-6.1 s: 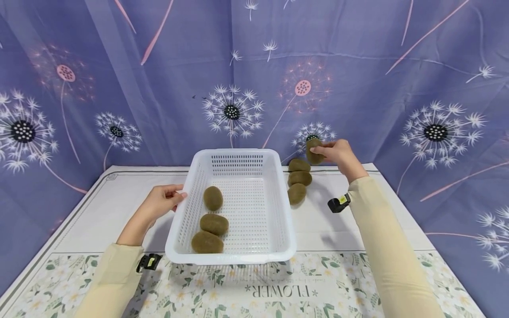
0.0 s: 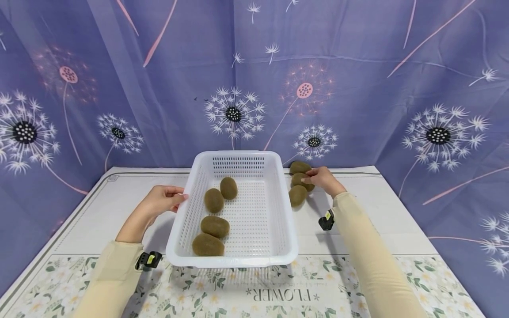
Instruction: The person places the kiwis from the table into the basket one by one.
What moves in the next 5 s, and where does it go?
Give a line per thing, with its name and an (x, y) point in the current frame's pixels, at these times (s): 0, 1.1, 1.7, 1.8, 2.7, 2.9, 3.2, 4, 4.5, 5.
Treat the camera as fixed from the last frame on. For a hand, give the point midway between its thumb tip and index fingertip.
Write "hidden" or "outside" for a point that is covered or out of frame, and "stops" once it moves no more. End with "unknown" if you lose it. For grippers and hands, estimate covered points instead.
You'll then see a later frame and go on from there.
brown kiwi: (302, 181) (307, 177) (302, 164) (301, 161) (260, 146) (250, 151) (245, 160) (248, 183) stops
right hand: (307, 176) (313, 176) (307, 163) (305, 161) (264, 146) (253, 152) (250, 158) (249, 181) (251, 179) (250, 172)

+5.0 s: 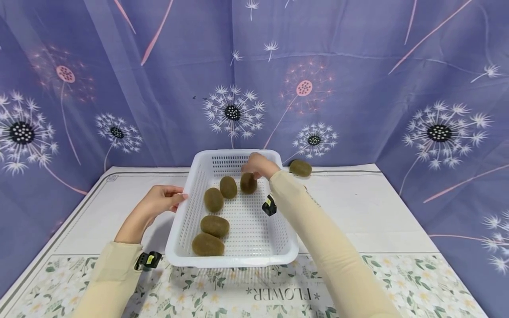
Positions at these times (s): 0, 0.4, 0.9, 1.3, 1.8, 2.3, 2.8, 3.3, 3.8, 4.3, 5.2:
brown kiwi: (298, 195) (298, 195) (298, 195) (298, 195) (298, 195) (298, 196) (297, 196) (299, 189) (303, 175) (297, 160) (254, 163)
right hand: (249, 171) (256, 152) (286, 151) (299, 169) (301, 185) (299, 192) (300, 191) (303, 186) (308, 172) (301, 156) (257, 160)

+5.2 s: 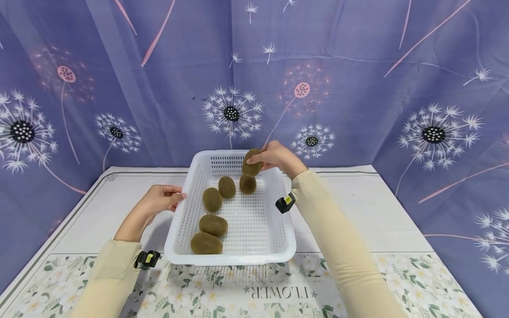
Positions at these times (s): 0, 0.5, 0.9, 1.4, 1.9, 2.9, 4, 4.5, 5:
brown kiwi: (253, 163) (237, 178) (235, 192) (233, 203) (234, 205) (240, 203) stops
right hand: (255, 160) (239, 176) (236, 189) (234, 198) (236, 199) (241, 191) (294, 151) (302, 158) (302, 162)

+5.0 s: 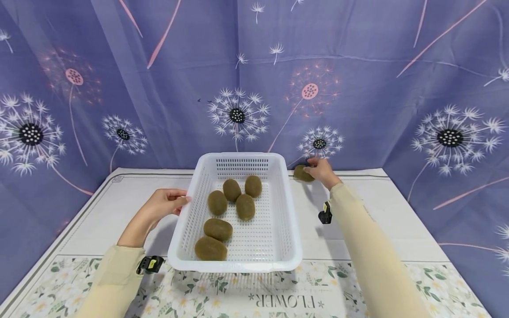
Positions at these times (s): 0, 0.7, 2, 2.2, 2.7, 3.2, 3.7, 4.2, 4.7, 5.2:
brown kiwi: (304, 173) (304, 174) (309, 168) (307, 162) (298, 146) (281, 140) (264, 155) (260, 177) (261, 191) (262, 197)
right hand: (309, 164) (307, 170) (312, 167) (311, 161) (303, 144) (284, 138) (266, 153) (261, 173) (262, 183) (260, 191)

